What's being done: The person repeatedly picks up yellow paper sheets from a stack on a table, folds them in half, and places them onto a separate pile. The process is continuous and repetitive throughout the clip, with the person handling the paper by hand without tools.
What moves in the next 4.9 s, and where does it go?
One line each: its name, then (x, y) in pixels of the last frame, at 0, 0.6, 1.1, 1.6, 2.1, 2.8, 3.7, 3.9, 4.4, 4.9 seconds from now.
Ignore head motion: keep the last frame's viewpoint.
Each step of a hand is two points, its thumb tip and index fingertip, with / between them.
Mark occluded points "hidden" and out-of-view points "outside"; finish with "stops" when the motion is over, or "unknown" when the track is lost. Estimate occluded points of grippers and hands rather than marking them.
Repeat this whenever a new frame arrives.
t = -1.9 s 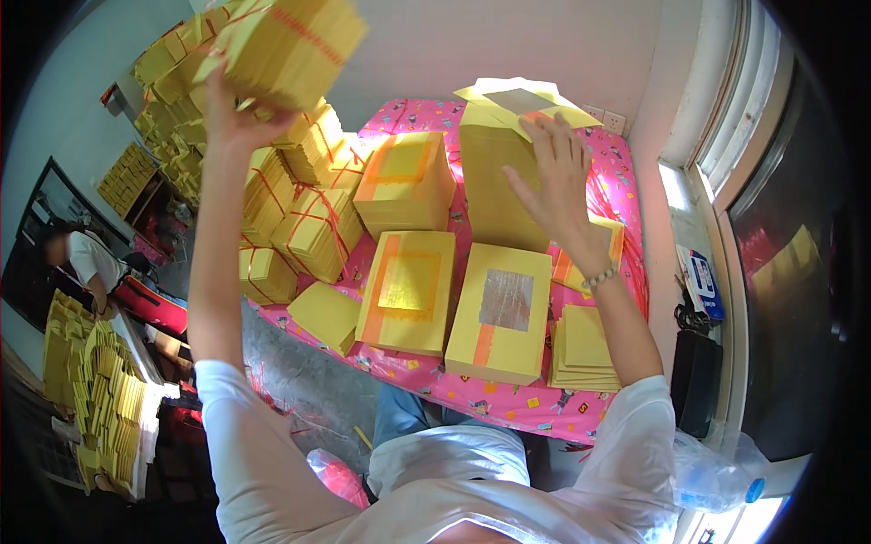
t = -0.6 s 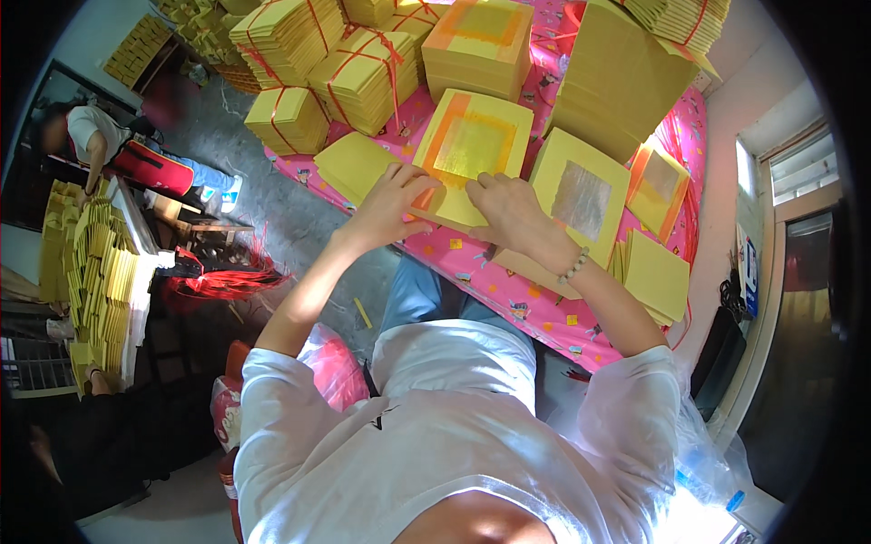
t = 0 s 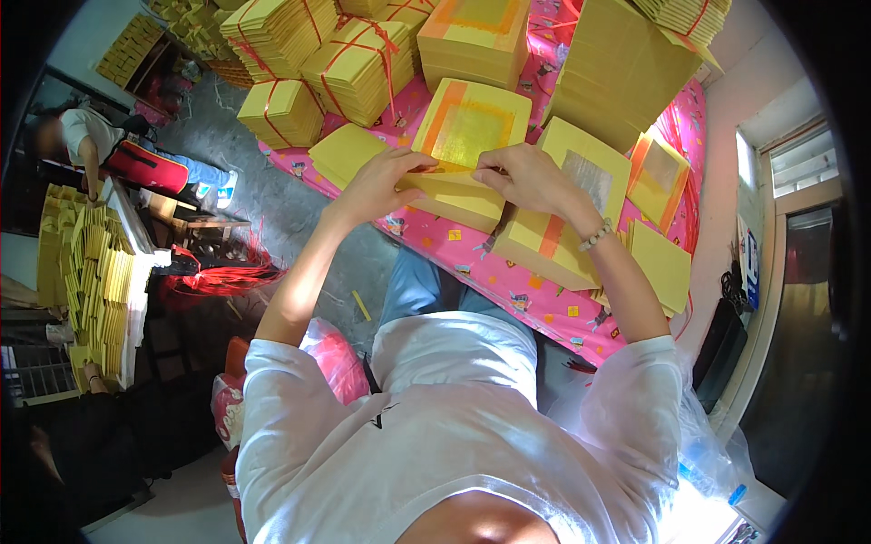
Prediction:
yellow paper sheets with gold foil: (471, 131) (471, 138) (472, 134) (450, 88) (479, 133) (480, 123) (506, 144) (504, 141) (497, 138) (494, 138)
left hand: (420, 194)/(432, 164) (420, 193)/(429, 171) (429, 195)/(435, 168) (395, 119)/(399, 104) (450, 151)/(449, 116) (461, 137)/(454, 110) (476, 145)/(472, 113) (476, 146)/(473, 113) (474, 130)/(477, 109) (474, 119)/(475, 103)
right hand: (482, 177)/(489, 176) (476, 187)/(481, 190) (477, 175)/(487, 182) (549, 93)/(552, 83) (504, 96)/(477, 93) (499, 128)/(499, 101) (510, 156)/(520, 121) (509, 152)/(519, 118) (506, 134)/(508, 114) (508, 125)/(505, 118)

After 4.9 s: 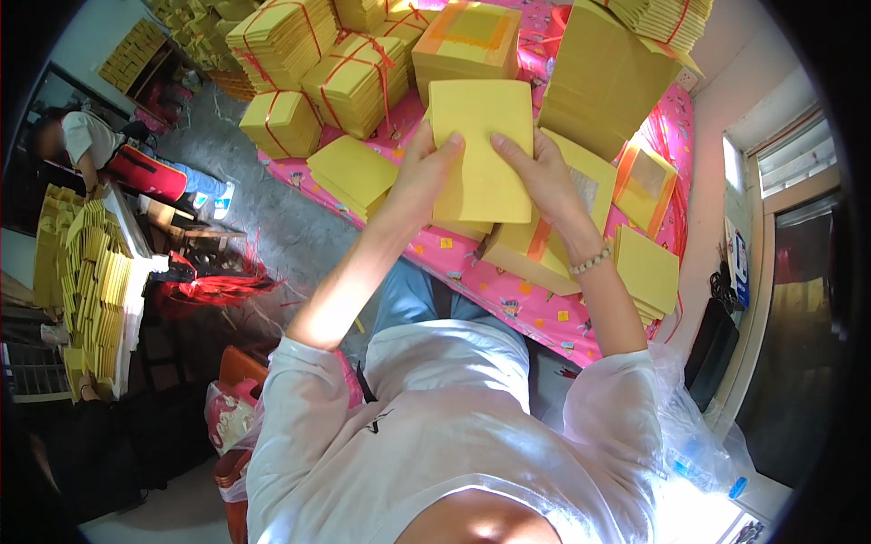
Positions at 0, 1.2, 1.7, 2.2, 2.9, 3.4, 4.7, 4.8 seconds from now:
yellow paper sheets with gold foil: (480, 148) (427, 191) (379, 200) (330, 172) (352, 172) (352, 173) (345, 168) (345, 168)
left hand: (462, 131)/(464, 117) (404, 182)/(405, 160) (355, 206)/(353, 183) (309, 178)/(310, 168) (340, 174)/(337, 169) (342, 179)/(335, 174) (427, 201)/(423, 174) (432, 200)/(430, 173)
right hand: (495, 136)/(493, 131) (465, 200)/(463, 211) (430, 242)/(432, 246) (471, 236)/(472, 183) (470, 223)/(475, 189) (476, 214)/(482, 212) (476, 201)/(480, 198) (476, 200)/(480, 197)

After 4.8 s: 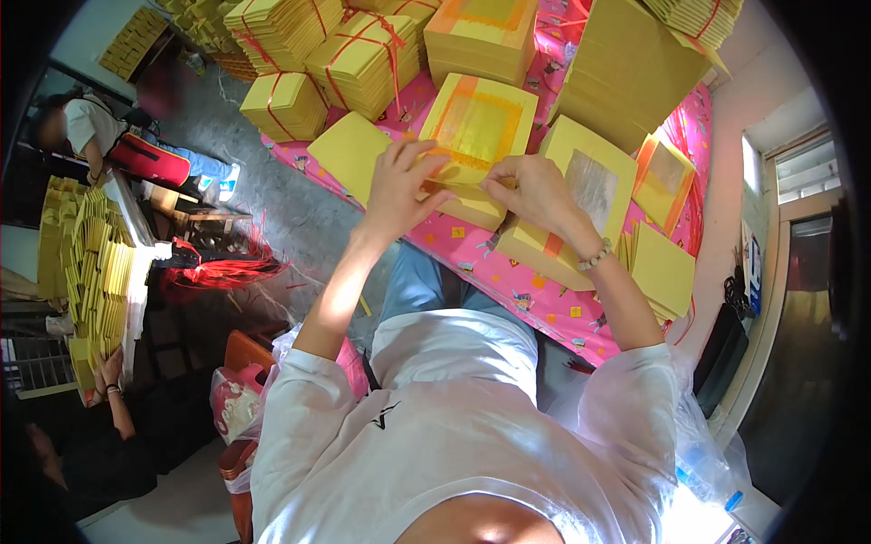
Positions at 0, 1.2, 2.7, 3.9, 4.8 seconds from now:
yellow paper sheets with gold foil: (478, 131) (503, 155) (481, 141) (495, 155) (488, 176)
left hand: (444, 185)/(443, 158) (478, 161)/(475, 122) (464, 163)/(454, 127) (477, 153)/(473, 117) (464, 167)/(458, 129)
right hand: (492, 187)/(495, 184) (516, 76)/(465, 86) (493, 172)/(493, 138) (509, 158)/(505, 140) (511, 161)/(502, 154)

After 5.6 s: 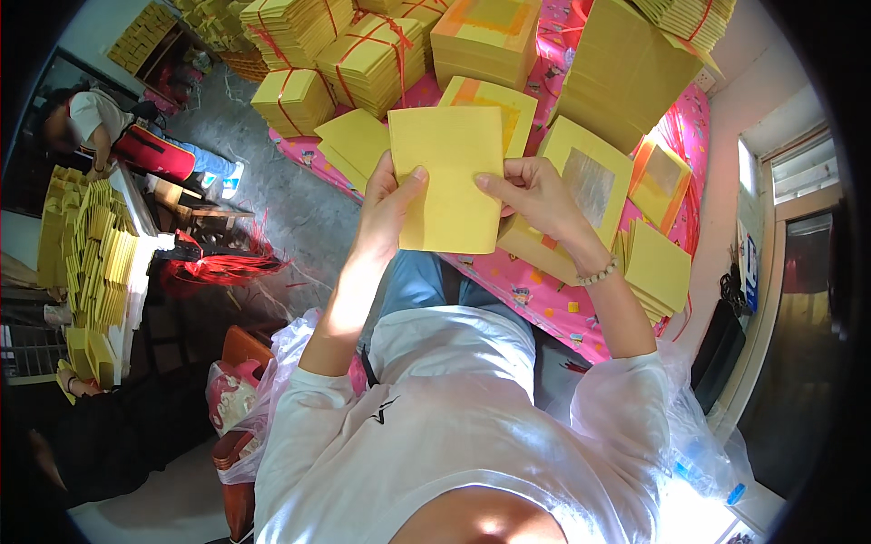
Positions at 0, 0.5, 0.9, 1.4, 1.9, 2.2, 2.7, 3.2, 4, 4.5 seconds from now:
yellow paper sheets with gold foil: (448, 180) (386, 127) (343, 117) (362, 152) (364, 151) (364, 152) (358, 145) stops
yellow paper sheets with gold foil: (499, 105) (499, 105) (499, 105) (499, 105) (499, 105) (461, 130) (465, 129) (471, 128) (482, 117) (483, 123)
left hand: (424, 168)/(425, 147) (366, 128)/(362, 110) (323, 124)/(327, 114) (348, 159)/(349, 155) (351, 156)/(353, 154) (351, 161)/(341, 161) (417, 186)/(405, 160) (418, 183)/(412, 162) (444, 175)/(452, 151) (440, 154)/(451, 139)
right hand: (480, 180)/(476, 188) (435, 155)/(441, 166) (402, 124)/(404, 130) (483, 208)/(483, 170) (484, 210)/(487, 175) (484, 200)/(492, 186) (484, 184)/(492, 186) (485, 183)/(491, 184) (486, 178)/(495, 172) (490, 166)/(523, 101)

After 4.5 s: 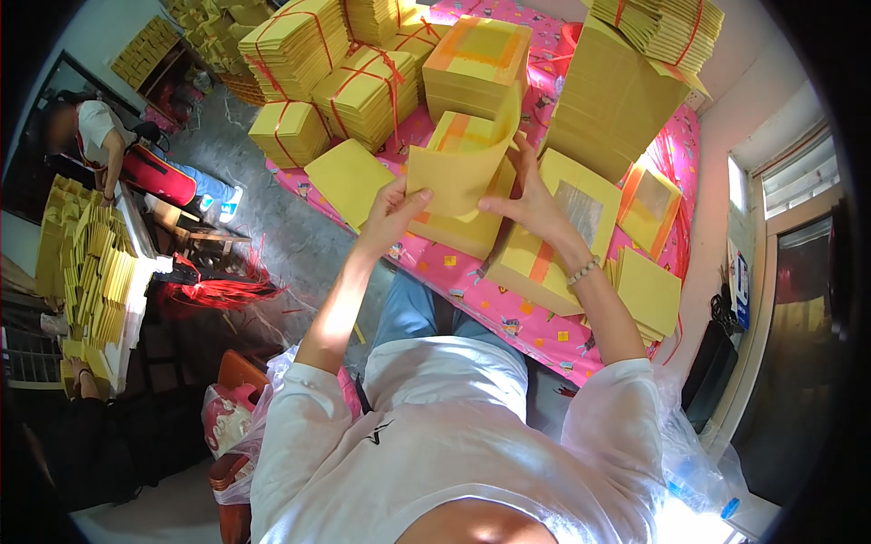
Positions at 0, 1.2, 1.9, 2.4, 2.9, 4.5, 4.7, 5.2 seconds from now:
yellow paper sheets with gold foil: (465, 169) (480, 182) (479, 178) (479, 176) (487, 180) (463, 216) (447, 208) (379, 171)
left hand: (429, 191)/(440, 176) (471, 189)/(465, 147) (470, 172)/(471, 143) (474, 158)/(479, 141) (472, 174)/(472, 146) (441, 201)/(445, 172) (428, 192)/(433, 166) (361, 165)/(360, 142)
right hand: (477, 202)/(511, 135) (495, 183)/(504, 155) (493, 172)/(503, 150) (496, 157)/(493, 152) (495, 183)/(503, 161) (493, 198)/(490, 207) (476, 200)/(471, 203) (418, 192)/(422, 199)

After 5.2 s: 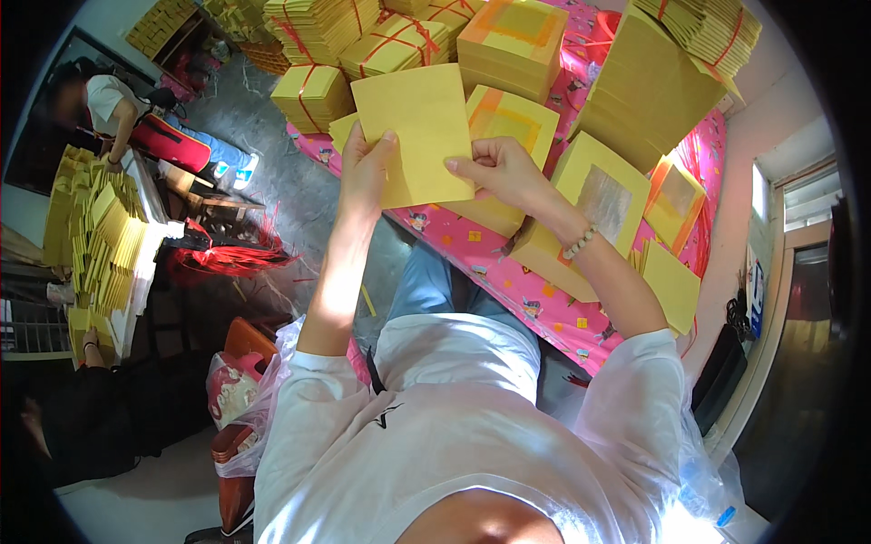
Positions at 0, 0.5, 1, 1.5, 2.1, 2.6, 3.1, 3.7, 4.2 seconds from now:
yellow paper sheets with gold foil: (415, 136) (390, 136) (372, 131) (382, 151) (386, 152) (383, 149) stops
yellow paper sheets with gold foil: (510, 126) (510, 126) (510, 126) (510, 126) (491, 148) (493, 146) (500, 136) (501, 151) (509, 154)
left hand: (392, 131)/(391, 108) (366, 133)/(364, 114) (351, 132)/(355, 125) (367, 156)/(369, 154) (365, 158)/(341, 159) (358, 153)/(344, 160) (471, 197)/(475, 165) (465, 166)/(475, 141) (479, 162)/(466, 117)
right hand: (450, 163)/(453, 171) (413, 101)/(419, 113) (450, 121)/(446, 119) (495, 199)/(501, 175) (501, 209)/(506, 200) (501, 195)/(508, 196) (501, 190)/(510, 188) (514, 168)/(547, 121) (501, 192)/(501, 151)

